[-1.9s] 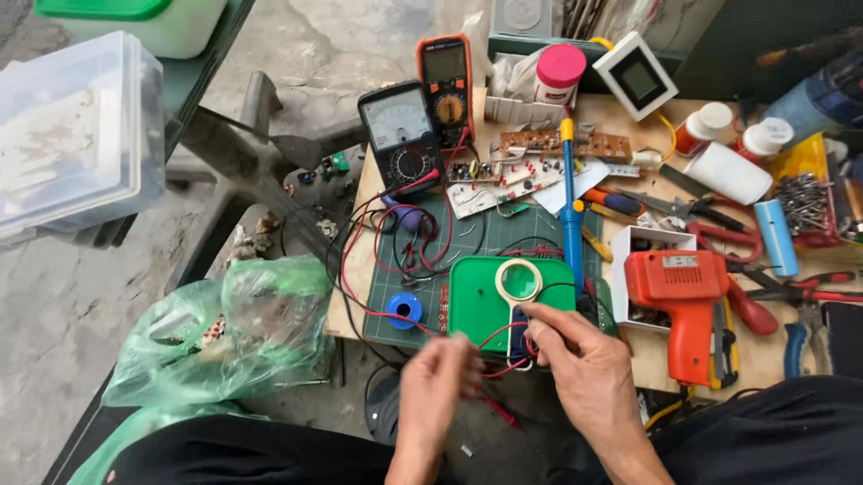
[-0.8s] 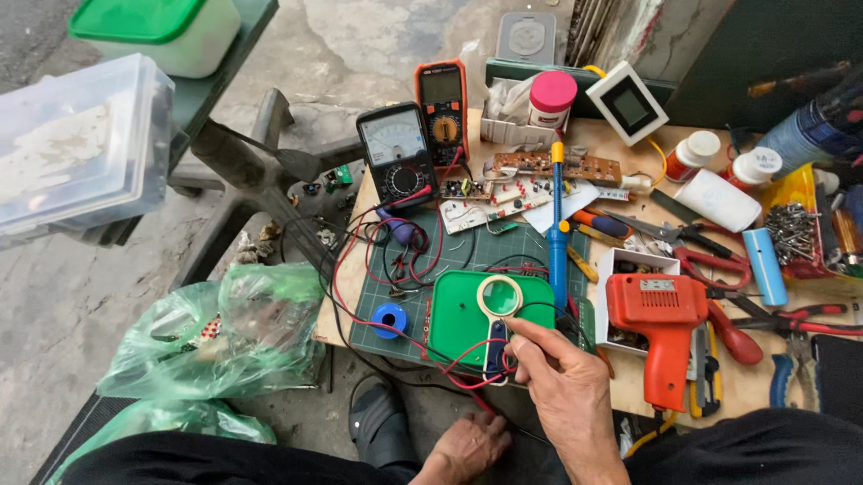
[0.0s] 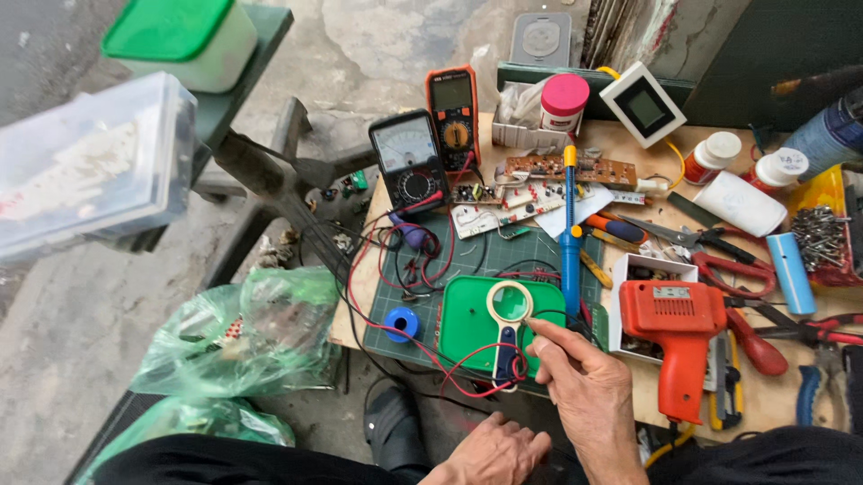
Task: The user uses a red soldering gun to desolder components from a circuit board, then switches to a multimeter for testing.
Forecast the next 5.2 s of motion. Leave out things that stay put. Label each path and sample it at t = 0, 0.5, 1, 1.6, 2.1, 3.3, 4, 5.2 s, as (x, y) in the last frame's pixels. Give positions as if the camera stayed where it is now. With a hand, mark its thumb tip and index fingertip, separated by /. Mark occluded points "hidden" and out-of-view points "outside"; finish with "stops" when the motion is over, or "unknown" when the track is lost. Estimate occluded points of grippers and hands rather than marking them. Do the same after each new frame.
red multimeter probe: (439, 376) (410, 353) (408, 353) (413, 351) (416, 350) (415, 351) (416, 351) (430, 346)
black multimeter probe: (561, 353) (501, 352) (480, 353) (524, 345) (485, 347) (487, 347) (488, 348) (495, 344)
magnifying glass: (508, 323) (508, 323) (508, 323) (543, 326) stops
left hand: (540, 458)/(533, 451) (440, 341)/(445, 334) (443, 346)/(449, 341) (489, 375)/(495, 356) (446, 343)/(450, 331) (445, 343)/(452, 332) (445, 344)/(452, 333) (454, 340)/(461, 330)
right hand: (540, 344)/(528, 323) (481, 343)/(471, 326) (466, 345)/(457, 332) (506, 337)/(497, 321) (470, 339)/(461, 328) (471, 340)/(463, 330) (472, 340)/(466, 330) (481, 336)/(474, 328)

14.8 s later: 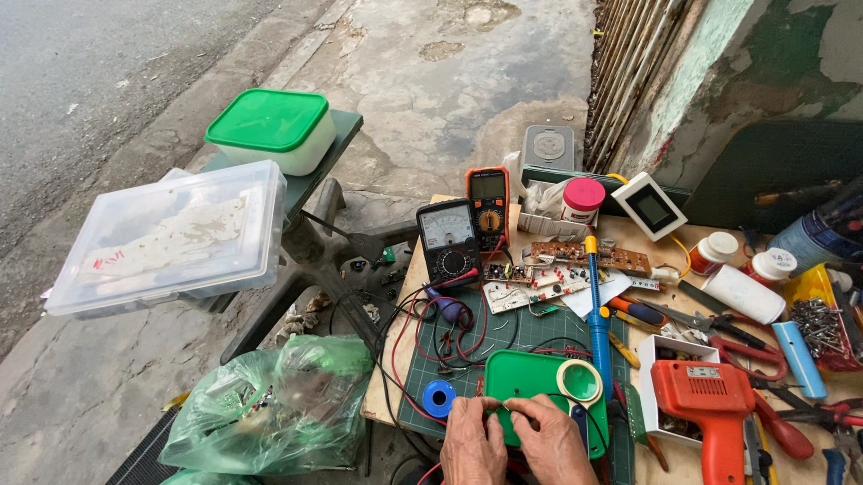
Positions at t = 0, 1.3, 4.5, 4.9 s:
red multimeter probe: (485, 420) (487, 417) (401, 287) (471, 292)
left hand: (492, 417)/(495, 407) (493, 416)/(493, 408) (424, 278)/(423, 280) (490, 294)/(496, 297)
right hand: (514, 413)/(505, 404) (514, 411)/(504, 404) outside/(542, 470) (640, 305)/(632, 284)

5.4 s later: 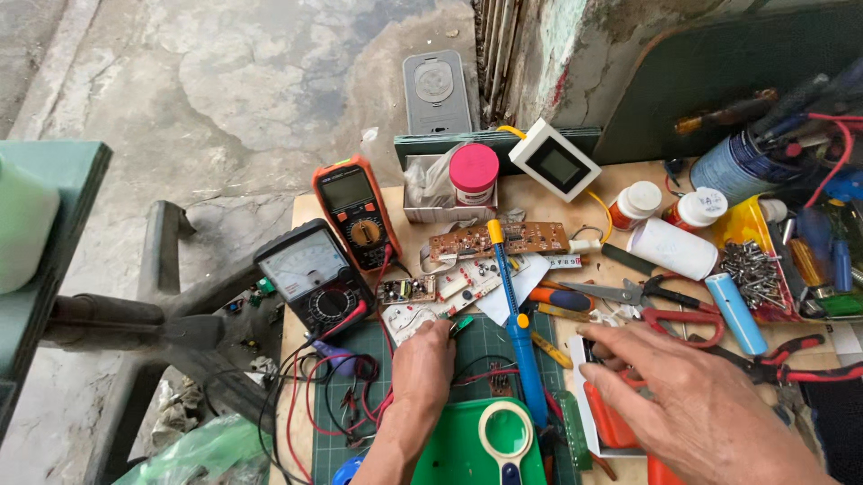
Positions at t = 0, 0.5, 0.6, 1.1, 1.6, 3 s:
red multimeter probe: (388, 399) (434, 347) (407, 344) (375, 336) (372, 340) (394, 419)
blue and yellow desoldering pump: (518, 327) (518, 327) (518, 327) (518, 327) (529, 322) (563, 314)
left hand: (450, 341)/(445, 336) (451, 328)/(451, 321) (431, 319)/(432, 312) (399, 311)/(406, 313) (395, 314)/(394, 305) (466, 381)/(470, 362)
right hand: (590, 381)/(580, 326) (591, 387)/(583, 336) (587, 387)/(580, 338) (550, 382)/(544, 354) (521, 369)/(518, 369) (498, 362)/(510, 360)

